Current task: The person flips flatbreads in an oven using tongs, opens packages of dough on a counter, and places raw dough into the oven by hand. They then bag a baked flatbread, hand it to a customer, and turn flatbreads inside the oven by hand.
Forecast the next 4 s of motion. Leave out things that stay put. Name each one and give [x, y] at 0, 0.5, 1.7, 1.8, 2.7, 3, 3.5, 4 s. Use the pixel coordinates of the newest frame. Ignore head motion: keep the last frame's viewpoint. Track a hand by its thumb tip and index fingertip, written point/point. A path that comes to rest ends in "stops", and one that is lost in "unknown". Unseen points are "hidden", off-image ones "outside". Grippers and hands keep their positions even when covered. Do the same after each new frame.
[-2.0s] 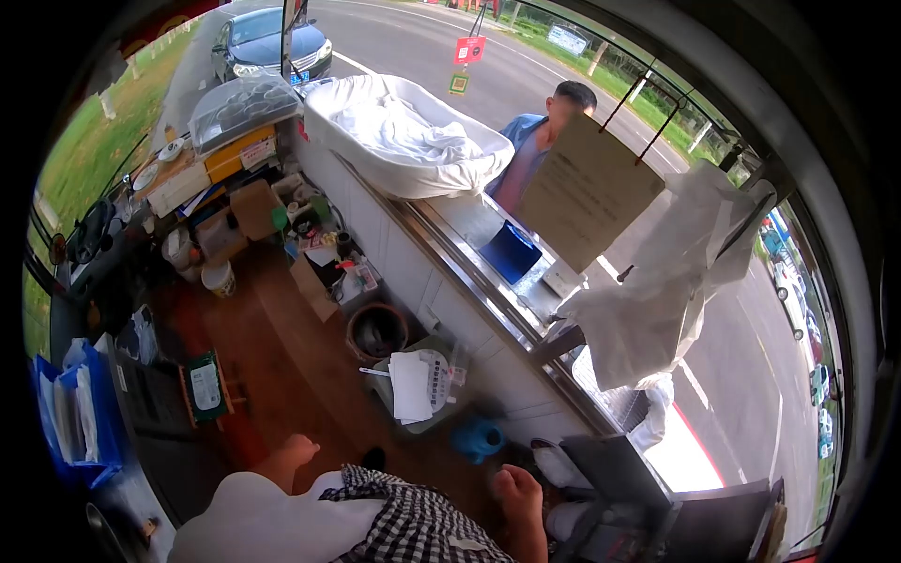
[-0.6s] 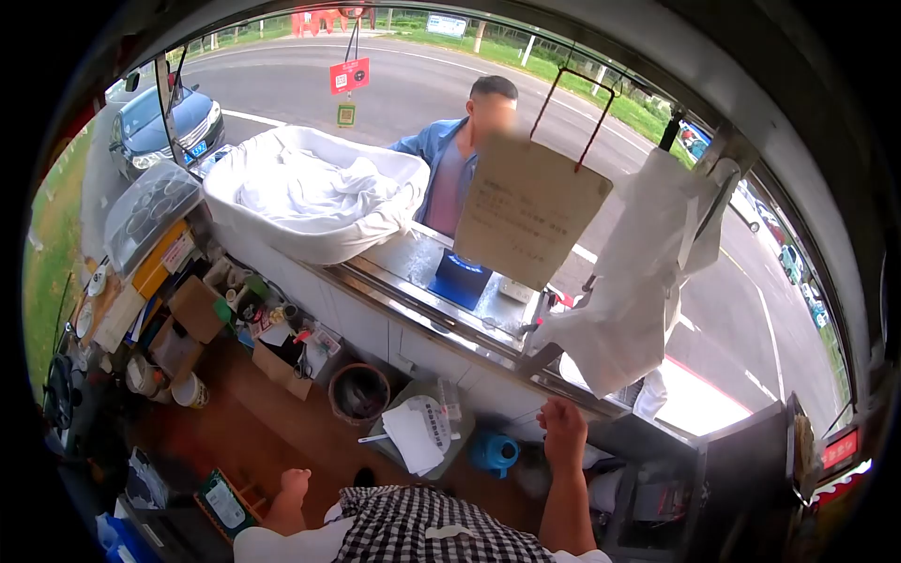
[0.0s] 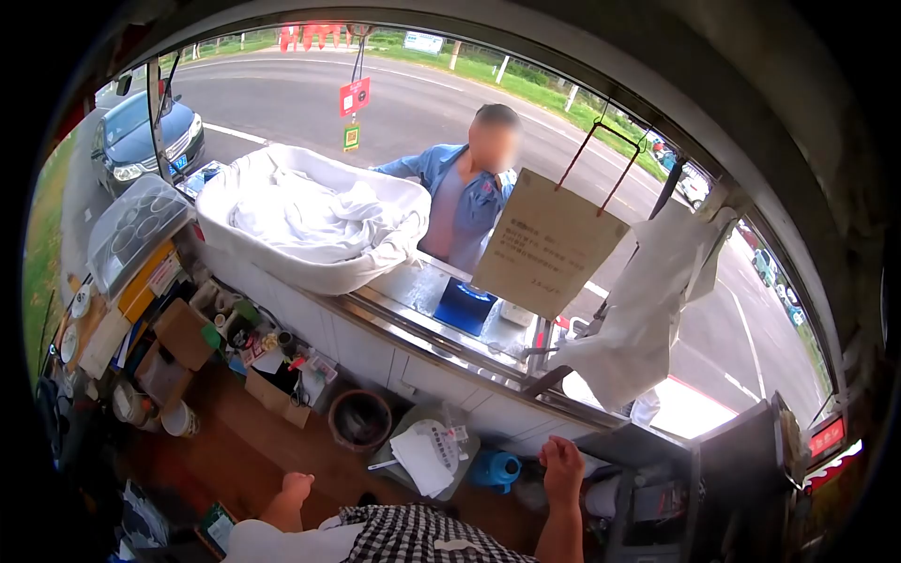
clear plastic bag: hidden hidden hidden hidden [600, 369] [594, 366] [550, 422] [451, 438]
left hand: [312, 476]/[310, 479] [304, 479]/[302, 482] [407, 413]/[406, 410] [457, 394]/[454, 390] [601, 374]/[587, 363] [581, 365]/[568, 348] [533, 394]/[539, 392] [458, 401]/[460, 395]
right hand: [550, 445]/[550, 440] [541, 452]/[540, 448] [596, 435]/[596, 431] [601, 422]/[604, 416] [593, 392]/[598, 385] [594, 406]/[596, 402] [567, 449]/[577, 428] [515, 427]/[511, 426]

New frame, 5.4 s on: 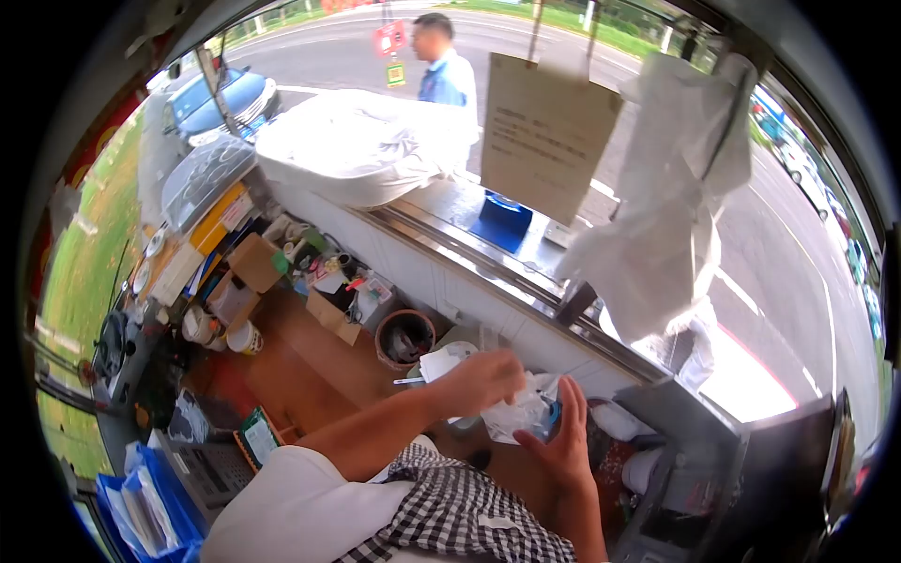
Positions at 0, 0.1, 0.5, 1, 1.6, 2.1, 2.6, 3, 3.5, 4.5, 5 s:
clear plastic bag: [521, 408] [553, 429] [572, 478] [699, 516] [780, 552] hidden [838, 491] hidden [789, 500] [627, 478] [364, 435]
round baked flatbread: hidden hidden [848, 458] [848, 458] [848, 458] [848, 458] [842, 448] hidden [834, 443] [591, 424] [400, 410]
left hand: [521, 384]/[515, 384] [545, 438]/[548, 417] [520, 417]/[524, 408] [687, 410]/[687, 433] [694, 528]/[685, 539] [633, 456]/[627, 463] [647, 465]/[641, 468] [681, 476]/[675, 475] [752, 450]/[745, 455] [527, 422]/[521, 389] [296, 332]/[300, 339]
right hand: [529, 425]/[561, 382] [537, 428]/[554, 406] [612, 478]/[603, 478] [703, 544]/[699, 523] unknown

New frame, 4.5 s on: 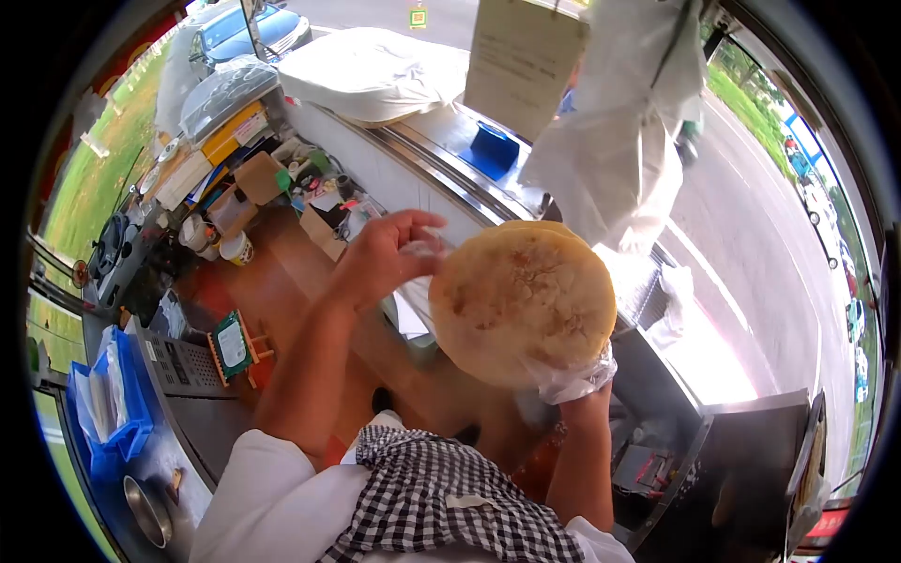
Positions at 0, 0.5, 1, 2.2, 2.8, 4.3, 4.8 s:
clear plastic bag: [542, 345] [352, 258] [332, 208] [326, 80] [397, 33] [416, 34] [416, 34]
round baked flatbread: [522, 304] [350, 254] [323, 188] [313, 73] [384, 30] [415, 45] [415, 45]
left hand: [442, 256]/[443, 226] [271, 163]/[272, 171] [287, 145]/[293, 137] [318, 44]/[322, 40] outside [344, 108]/[350, 96] [334, 152]/[348, 140]
right hand: [558, 368]/[574, 331] [354, 289]/[369, 255] [337, 209]/[356, 182] [368, 204]/[376, 211] [376, 210]/[378, 217] [382, 263]/[379, 269] [364, 317]/[357, 320]

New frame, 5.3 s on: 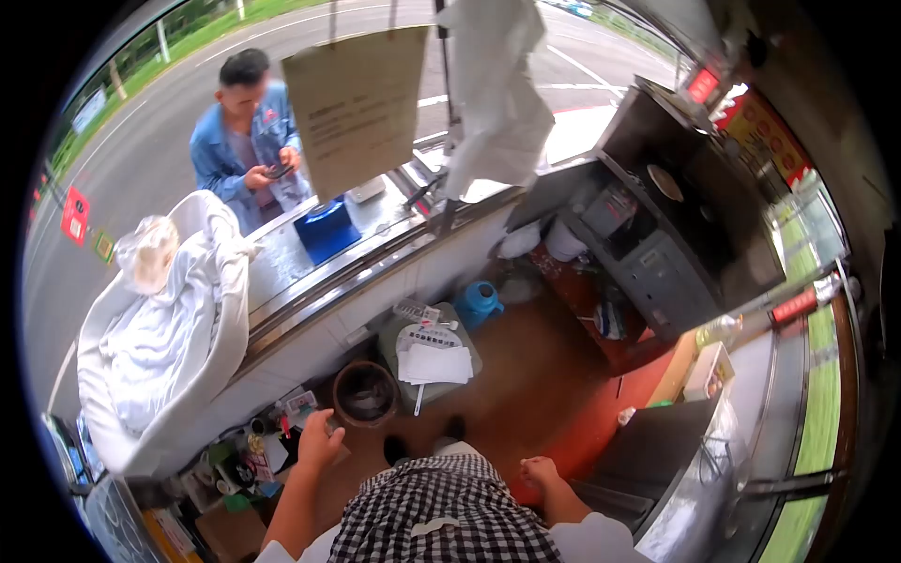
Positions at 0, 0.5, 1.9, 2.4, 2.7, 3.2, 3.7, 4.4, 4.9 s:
round browned flatbread: [664, 183] [664, 183] [664, 183] [664, 183] [674, 205] [665, 207] [674, 218] [677, 217] [669, 196]
left hand: [340, 431]/[329, 413] [358, 445]/[353, 446] [606, 304]/[597, 295] [686, 215]/[680, 205] [694, 198]/[688, 188] [691, 202]/[693, 198] [691, 216]/[696, 213] [688, 214]/[690, 208] [683, 196]/[680, 187]
right hand: [520, 461]/[520, 465] [559, 435]/[556, 441] [653, 382]/[651, 387] [634, 397]/[632, 400] [665, 358]/[665, 360] [660, 353]/[657, 356] [675, 328]/[672, 332] [677, 333]/[676, 335] [677, 340]/[678, 342]

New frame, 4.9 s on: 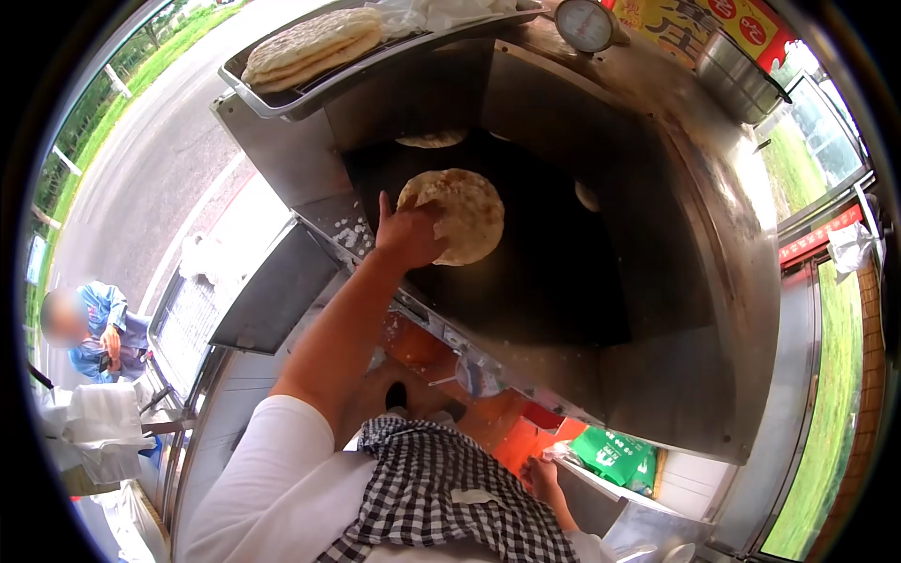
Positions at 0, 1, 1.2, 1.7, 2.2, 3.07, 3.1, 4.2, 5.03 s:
round browned flatbread: [452, 217] [428, 207] [439, 222] stops
left hand: [445, 238]/[444, 210] [405, 238]/[395, 216] [388, 242]/[377, 216] [318, 370]/[310, 350] [292, 458]/[288, 454] [341, 530]/[343, 532] [341, 530]/[344, 532] outside outside
right hand: [528, 458]/[530, 461] [528, 439]/[526, 445] [530, 437]/[527, 444] [512, 461]/[512, 465] [480, 450]/[478, 454] [480, 429]/[485, 434] [481, 426]/[484, 431] [366, 474]/[373, 475] [332, 460]/[339, 461]

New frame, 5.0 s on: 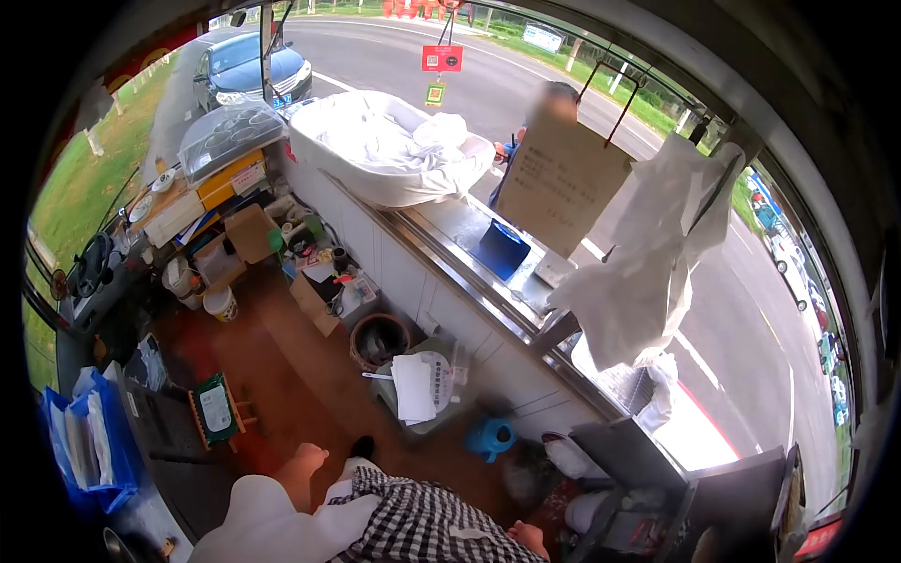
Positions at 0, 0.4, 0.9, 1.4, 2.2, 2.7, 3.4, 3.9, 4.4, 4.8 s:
left hand: [326, 452]/[323, 457] [310, 396]/[307, 402] [297, 387]/[294, 389] [313, 391]/[309, 393] [312, 379]/[308, 383] [312, 362]/[305, 363] [352, 354]/[345, 354] [358, 379]/[352, 377] [349, 391]/[342, 391] [346, 392]/[343, 383]
right hand: [517, 522]/[513, 527] [484, 501]/[483, 505] [445, 506]/[446, 513] [479, 493]/[475, 497] [481, 494]/[478, 497] [455, 497]/[452, 500] [453, 529]/[445, 530] [473, 542]/[465, 544] [486, 538]/[478, 540] [477, 543]/[470, 545]

